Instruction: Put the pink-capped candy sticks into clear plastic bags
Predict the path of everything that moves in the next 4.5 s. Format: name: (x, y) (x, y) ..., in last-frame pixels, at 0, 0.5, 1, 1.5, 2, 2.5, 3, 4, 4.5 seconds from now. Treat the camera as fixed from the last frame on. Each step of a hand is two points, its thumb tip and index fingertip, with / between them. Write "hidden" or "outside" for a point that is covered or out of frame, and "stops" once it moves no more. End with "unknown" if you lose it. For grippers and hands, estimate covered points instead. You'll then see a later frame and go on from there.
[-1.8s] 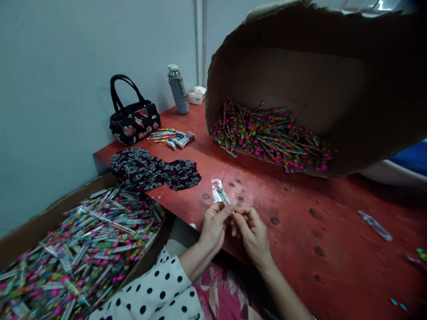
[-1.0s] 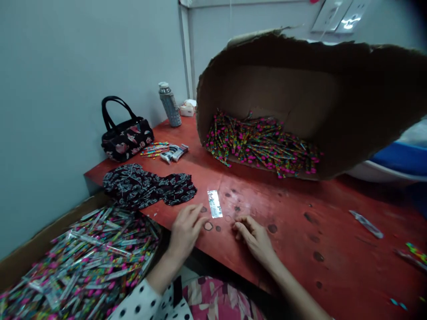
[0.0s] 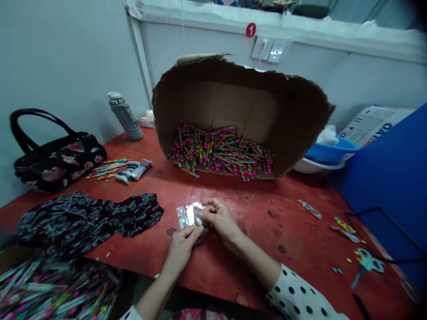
large torn cardboard box of candy sticks: (237, 117) (237, 117) (237, 117) (237, 122) (243, 130) (243, 125) (246, 130) stops
stack of clear plastic bags: (190, 215) (187, 218) (185, 218) (184, 219) (186, 221) (184, 220) (186, 218) (179, 224) (179, 224)
left hand: (203, 231)/(205, 235) (194, 229)/(192, 233) (184, 238)/(181, 243) (186, 237)/(185, 246) (186, 236)/(185, 240) (182, 235)/(182, 235) (183, 235)/(183, 236) (186, 226)/(188, 230) (194, 232)/(195, 236)
right hand: (198, 214)/(202, 207) (253, 166)/(250, 163) (250, 168)/(254, 162) (276, 162)/(282, 162) (280, 184)/(282, 185) (301, 190)/(311, 182) (268, 188)/(260, 186) (205, 255)/(209, 250) (206, 256)/(206, 248)

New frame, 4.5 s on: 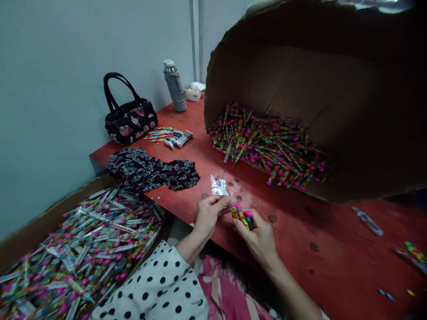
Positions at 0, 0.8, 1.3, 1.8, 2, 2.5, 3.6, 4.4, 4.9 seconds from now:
pink-capped candy stick: (237, 213) (228, 201) (136, 194) hidden hidden hidden hidden hidden hidden
pink-capped candy stick: (243, 216) (241, 214) (260, 219) (248, 197) (243, 190) (242, 191) (236, 216) (228, 201) (205, 197)
pink-capped candy stick: (250, 220) (249, 217) (267, 220) (249, 194) (243, 185) (247, 187) (249, 213) (246, 208) (227, 203)
clear plastic bag: (226, 197) (223, 195) (133, 194) hidden hidden hidden hidden hidden hidden
clear plastic bag: hidden hidden hidden hidden (219, 196) (225, 200) (229, 197) (226, 197) (203, 196)
left hand: (229, 199)/(228, 203) (234, 206)/(230, 210) (152, 201)/(172, 192) (222, 197)/(224, 195) (225, 204)/(229, 196) (229, 198)/(227, 201) (235, 200)/(230, 200) (235, 209)/(234, 213) (204, 205)/(207, 208)
right hand: (236, 221)/(236, 216) (233, 215)/(236, 215) (245, 217)/(251, 211) unknown

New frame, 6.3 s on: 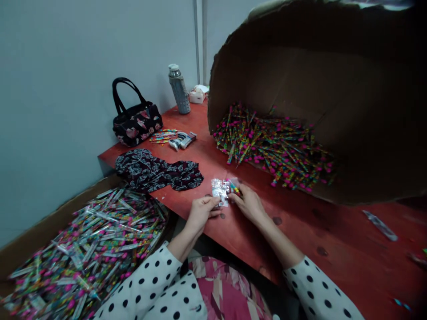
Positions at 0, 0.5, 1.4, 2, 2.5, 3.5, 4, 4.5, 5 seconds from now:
pink-capped candy stick: (235, 188) (227, 210) (227, 208) (222, 194) (135, 188) hidden hidden hidden hidden
pink-capped candy stick: hidden hidden hidden hidden hidden hidden (295, 174) (256, 190) (250, 203)
pink-capped candy stick: hidden hidden hidden hidden hidden hidden (303, 181) (263, 204) (260, 210)
clear plastic bag: (218, 196) (214, 192) (223, 200) (221, 191) (134, 187) hidden hidden hidden hidden
clear plastic bag: hidden hidden hidden hidden hidden (245, 201) (243, 197) (247, 201) (228, 204)
left hand: (221, 197)/(222, 202) (218, 190)/(217, 194) (225, 197)/(224, 202) (229, 198)/(224, 203) (137, 195)/(153, 193) (238, 207)/(239, 199) (241, 205)/(242, 202) (243, 206)/(245, 199) (231, 194)/(229, 199)
right hand: (231, 192)/(236, 193) (233, 217)/(228, 220) (230, 213)/(228, 219) (227, 207)/(225, 212) (233, 196)/(229, 191) (292, 179)/(284, 176) (289, 178)/(289, 173) (247, 194)/(255, 194) (248, 211)/(247, 208)

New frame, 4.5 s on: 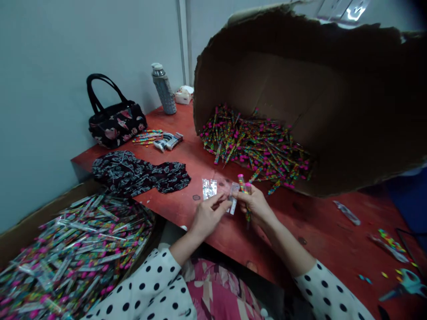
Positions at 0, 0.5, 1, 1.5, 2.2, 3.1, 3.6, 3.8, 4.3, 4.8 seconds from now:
pink-capped candy stick: (242, 188) (236, 201) (229, 212) (227, 207) (155, 198) hidden hidden hidden hidden hidden
pink-capped candy stick: (248, 201) (246, 207) (243, 222) (246, 216) (253, 214) (234, 187) (235, 192) (229, 216) (232, 214) (220, 207)
clear plastic bag: (234, 199) (215, 203) (220, 199) (220, 195) (152, 196) hidden hidden hidden hidden hidden
left hand: (229, 204)/(231, 197) (218, 194)/(216, 198) (221, 191)/(220, 195) (228, 201)/(227, 203) (156, 203)/(165, 199) (215, 205)/(219, 197) (216, 195)/(216, 199) (213, 191)/(213, 194) (227, 200)/(225, 200) (224, 203)/(223, 206)
right hand: (233, 192)/(241, 191) (234, 209)/(233, 205) (230, 222)/(229, 214) (231, 216)/(234, 213) (238, 209)/(236, 211) (219, 191)/(226, 192) (232, 195)/(229, 196) (230, 220)/(226, 213) (231, 220)/(231, 209) (227, 221)/(230, 219)

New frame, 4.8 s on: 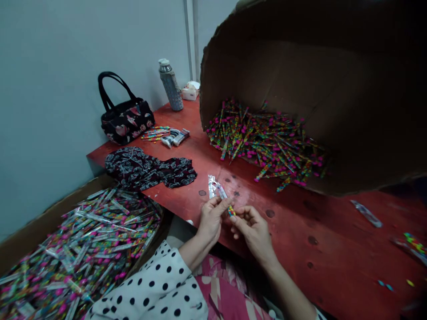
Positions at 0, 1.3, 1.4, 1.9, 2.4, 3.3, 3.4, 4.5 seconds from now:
pink-capped candy stick: hidden (258, 177) (260, 177) (237, 181) (237, 196) (249, 198) (250, 198) (233, 213)
clear plastic bag: (211, 186) (211, 182) (210, 183) (223, 191) (219, 194) (228, 198) (229, 197) (225, 193)
left hand: (230, 199)/(228, 202) (216, 193)/(216, 190) (216, 191)/(215, 191) (219, 199)/(219, 188) (220, 192)/(219, 196) (230, 197)/(230, 201) (232, 197)/(232, 202) (227, 192)/(228, 197)
right hand: (232, 217)/(236, 216) (259, 178)/(256, 174) (257, 180)/(254, 176) (224, 186)/(232, 184) (236, 202)/(231, 200) unknown

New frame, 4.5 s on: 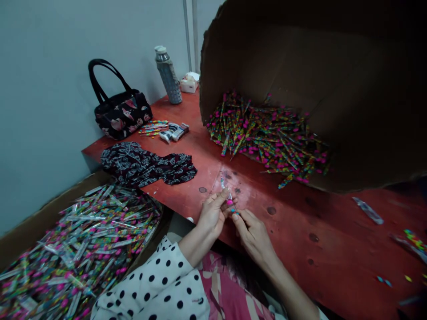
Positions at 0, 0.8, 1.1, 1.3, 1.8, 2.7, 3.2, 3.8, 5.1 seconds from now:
pink-capped candy stick: (234, 211) (241, 211) (257, 187) (270, 179) (259, 190) (247, 209) (233, 197) (222, 193) hidden
clear plastic bag: (226, 190) (223, 183) (244, 206) (252, 196) (237, 192) (243, 189) (228, 188) (219, 188) hidden
left hand: (228, 189)/(229, 194) (228, 192)/(229, 198) (244, 208)/(245, 219) (237, 212)/(238, 223) (238, 197)/(238, 201) (249, 200)/(246, 202) (236, 196)/(236, 202) (228, 199)/(227, 209) (131, 207)/(123, 200)
right hand: (235, 214)/(228, 215) (244, 212)/(237, 215) (246, 191)/(251, 186) (253, 183)/(260, 180) (254, 195)/(249, 197) (247, 212)/(243, 223) (241, 213)/(240, 213) (227, 210)/(232, 212) (195, 214)/(201, 220)

